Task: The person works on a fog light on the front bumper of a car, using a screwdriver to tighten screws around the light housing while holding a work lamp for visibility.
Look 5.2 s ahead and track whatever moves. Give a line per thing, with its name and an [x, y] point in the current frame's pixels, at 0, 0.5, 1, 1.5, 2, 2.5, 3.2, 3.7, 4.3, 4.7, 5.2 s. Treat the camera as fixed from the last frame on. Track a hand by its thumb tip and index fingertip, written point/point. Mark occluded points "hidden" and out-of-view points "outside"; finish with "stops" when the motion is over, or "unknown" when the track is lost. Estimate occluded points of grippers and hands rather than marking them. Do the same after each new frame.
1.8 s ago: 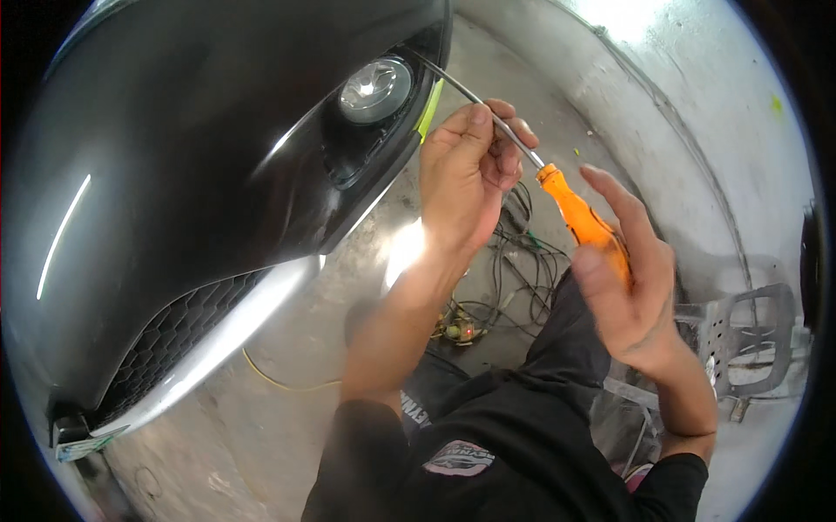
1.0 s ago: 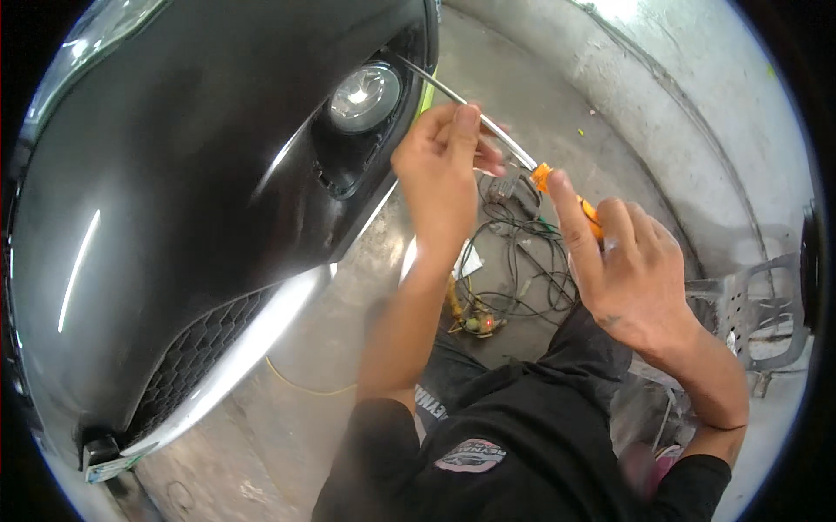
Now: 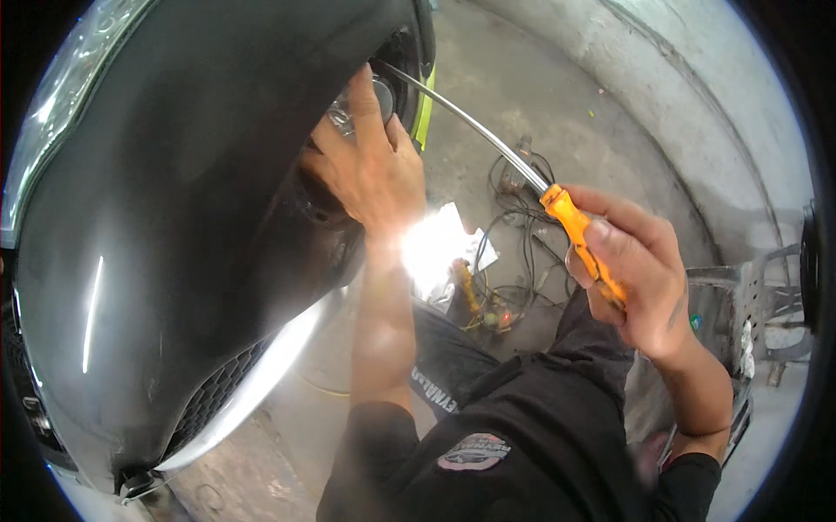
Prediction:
orange-handled screwdriver: [537, 183] [532, 191] [523, 174] [525, 187] [523, 188] [519, 185] [515, 196] [514, 194] [520, 187] [524, 185] [568, 207]
left hand: [390, 119]/[367, 61] [391, 121]/[369, 64] [393, 120]/[369, 67] [451, 162]/[432, 129] [442, 108]/[471, 113] [433, 105]/[459, 109] [415, 104]/[445, 106] [415, 103]/[443, 105] [417, 94]/[447, 102] [421, 90]/[448, 100] [413, 135]/[401, 120]
right hand: [581, 247]/[561, 190] [565, 245]/[555, 187] [563, 241]/[542, 177] [564, 204]/[533, 174] [571, 269]/[550, 211] [569, 261]/[561, 202] [577, 265]/[563, 189] [563, 275]/[548, 198] [569, 273]/[549, 198] [596, 248]/[540, 210] [635, 262]/[593, 219]

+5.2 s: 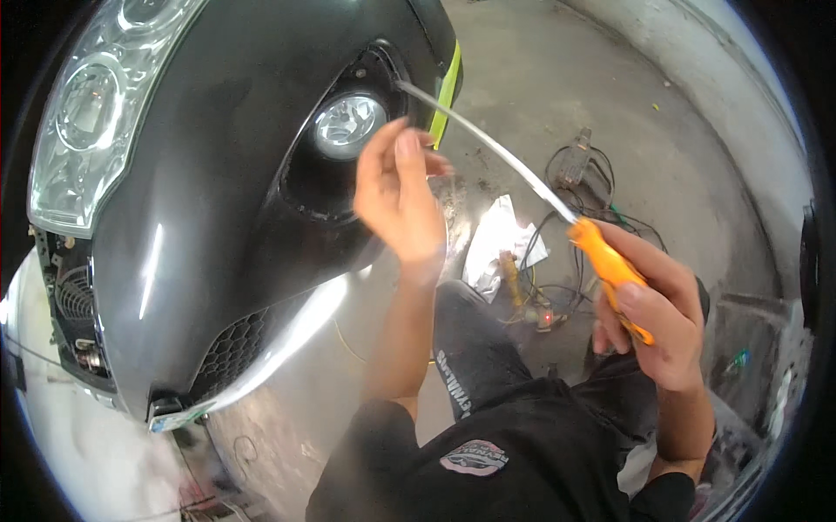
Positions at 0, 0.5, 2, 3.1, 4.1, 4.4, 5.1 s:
orange-handled screwdriver: [564, 213] [632, 153] [614, 240] [650, 213] [566, 292] [575, 313] [456, 315]
caged work lamp with yellow handle: [506, 258] [506, 258] [506, 258] [503, 268] [457, 265] [462, 271] [515, 266]
left hand: [409, 137]/[405, 122] [376, 129]/[306, 118] [506, 256]/[501, 236] [510, 283]/[503, 280] [469, 281]/[451, 269] [467, 288]/[454, 274] [492, 296]/[479, 275]
right hand: [633, 286]/[597, 229] [642, 181]/[633, 169] [613, 237]/[606, 201] [652, 217]/[655, 204] [579, 296]/[577, 289] [582, 307]/[578, 299] [493, 342]/[489, 337]

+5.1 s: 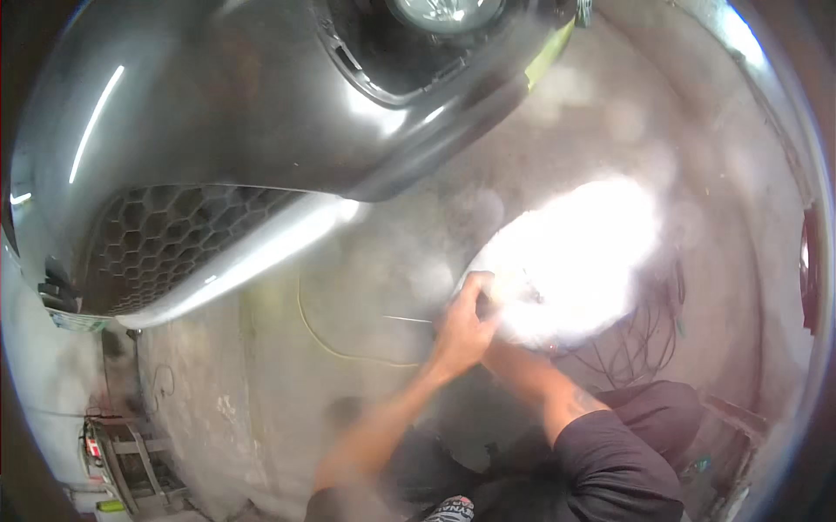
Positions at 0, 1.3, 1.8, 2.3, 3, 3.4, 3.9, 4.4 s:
orange-handled screwdriver: [428, 321] [523, 379] [577, 340] [711, 186] [496, 26] [448, 36] [449, 39] [473, 41]
caged work lamp with yellow handle: [536, 281] [475, 178] [481, 169] [491, 183] [509, 215] [555, 244] [568, 246] [546, 257]
left hand: [497, 309]/[486, 278] [506, 288]/[497, 242] [506, 271]/[497, 225] [505, 275]/[498, 236] [504, 295]/[497, 265] [512, 320]/[503, 267] [517, 319]/[502, 273] [515, 332]/[513, 278]
right hand: [461, 364]/[457, 358] [540, 380]/[528, 370] [607, 287]/[595, 282] [630, 177]/[609, 157] [524, 4]/outside [447, 37]/outside [441, 36]/outside [487, 9]/outside

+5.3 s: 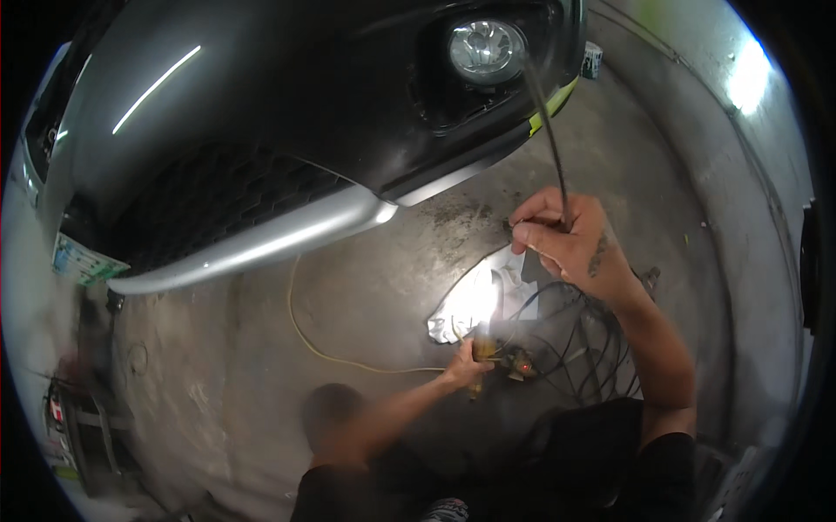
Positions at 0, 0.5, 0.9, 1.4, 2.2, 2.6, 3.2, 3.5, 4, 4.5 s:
orange-handled screwdriver: [563, 196] [539, 267] [522, 310] [547, 311] [490, 332] [494, 327] [498, 321] [484, 273] [449, 233] [446, 207]
caged work lamp with yellow handle: [485, 320] [494, 357] [496, 349] stops
small metal screw: [511, 230] [518, 288] hidden hidden [464, 221] [469, 188] [473, 139] [454, 92] [438, 69] hidden
left hand: [501, 365]/[493, 348] [492, 389]/[483, 383] [512, 313]/[526, 325] [454, 256]/[463, 262] [452, 211]/[467, 221] [458, 180]/[476, 187] [464, 137]/[471, 135] [470, 132]/[444, 101] [449, 125]/[417, 56] [458, 127]/[424, 59]
right hand: [533, 236]/[526, 232] [527, 298]/[528, 294] [524, 333]/[529, 329] [524, 364]/[536, 323] [492, 396]/[502, 364] [485, 428]/[510, 371] [484, 403]/[502, 368] [478, 357]/[495, 315] [443, 306]/[454, 256] [444, 283]/[449, 234]

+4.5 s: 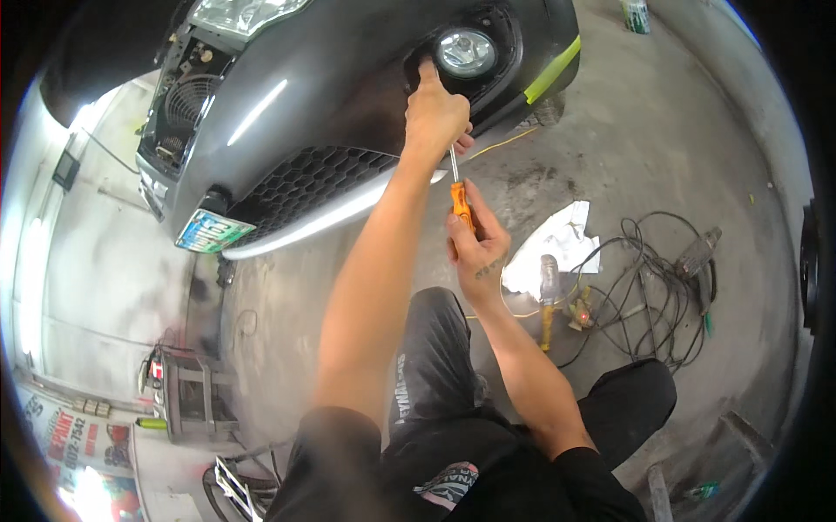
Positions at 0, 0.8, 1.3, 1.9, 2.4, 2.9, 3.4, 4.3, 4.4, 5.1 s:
orange-handled screwdriver: [455, 167] [445, 164] [450, 168] [445, 166] [436, 163] [438, 166] stops
left hand: [453, 111]/[425, 65] [446, 104]/[415, 63] [453, 118]/[443, 95] [444, 117]/[454, 111] [435, 117]/[455, 121] [434, 121]/[453, 131] [433, 120]/[455, 126] stops
right hand: [454, 218]/[461, 186] [447, 212]/[453, 180] [445, 219]/[464, 181] [442, 221]/[457, 184] [429, 217]/[448, 184] [433, 215]/[449, 185] [433, 221]/[450, 192] stops

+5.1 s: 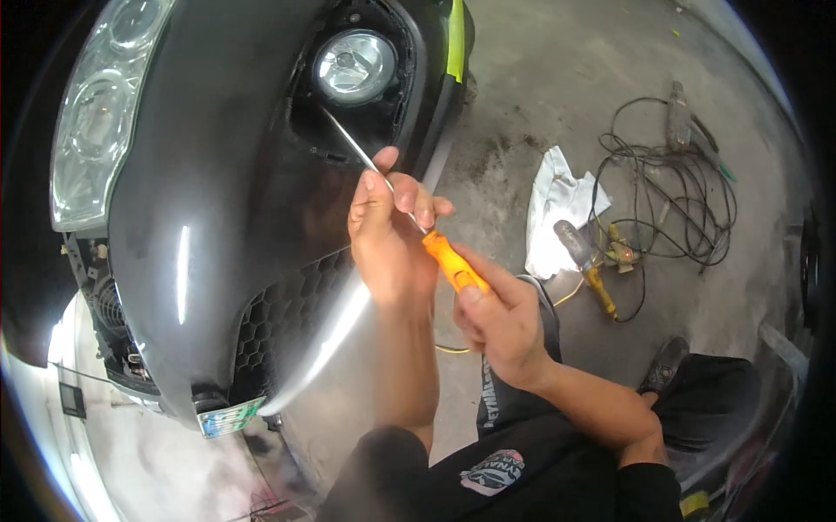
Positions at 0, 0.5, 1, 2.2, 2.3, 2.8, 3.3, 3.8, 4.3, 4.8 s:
orange-handled screwdriver: [417, 222] [420, 218] [420, 214] [432, 204] [425, 205] [432, 203] [426, 214] [416, 221] [429, 213] [424, 210]
left hand: [366, 172]/[391, 158] [372, 163]/[395, 148] [369, 167]/[394, 149] [366, 154]/[383, 127] [361, 155]/[378, 129] [367, 150]/[382, 130] [366, 159]/[385, 129] [375, 179]/[380, 140] [381, 162]/[386, 127] [370, 163]/[380, 126]
right hand: [458, 293]/[454, 238] [470, 277]/[464, 240] [467, 286]/[471, 233] [480, 271]/[473, 229] [477, 277]/[481, 218] [488, 273]/[484, 224] [469, 278]/[471, 230] [455, 281]/[449, 248] [466, 263]/[462, 226] [471, 268]/[457, 236]

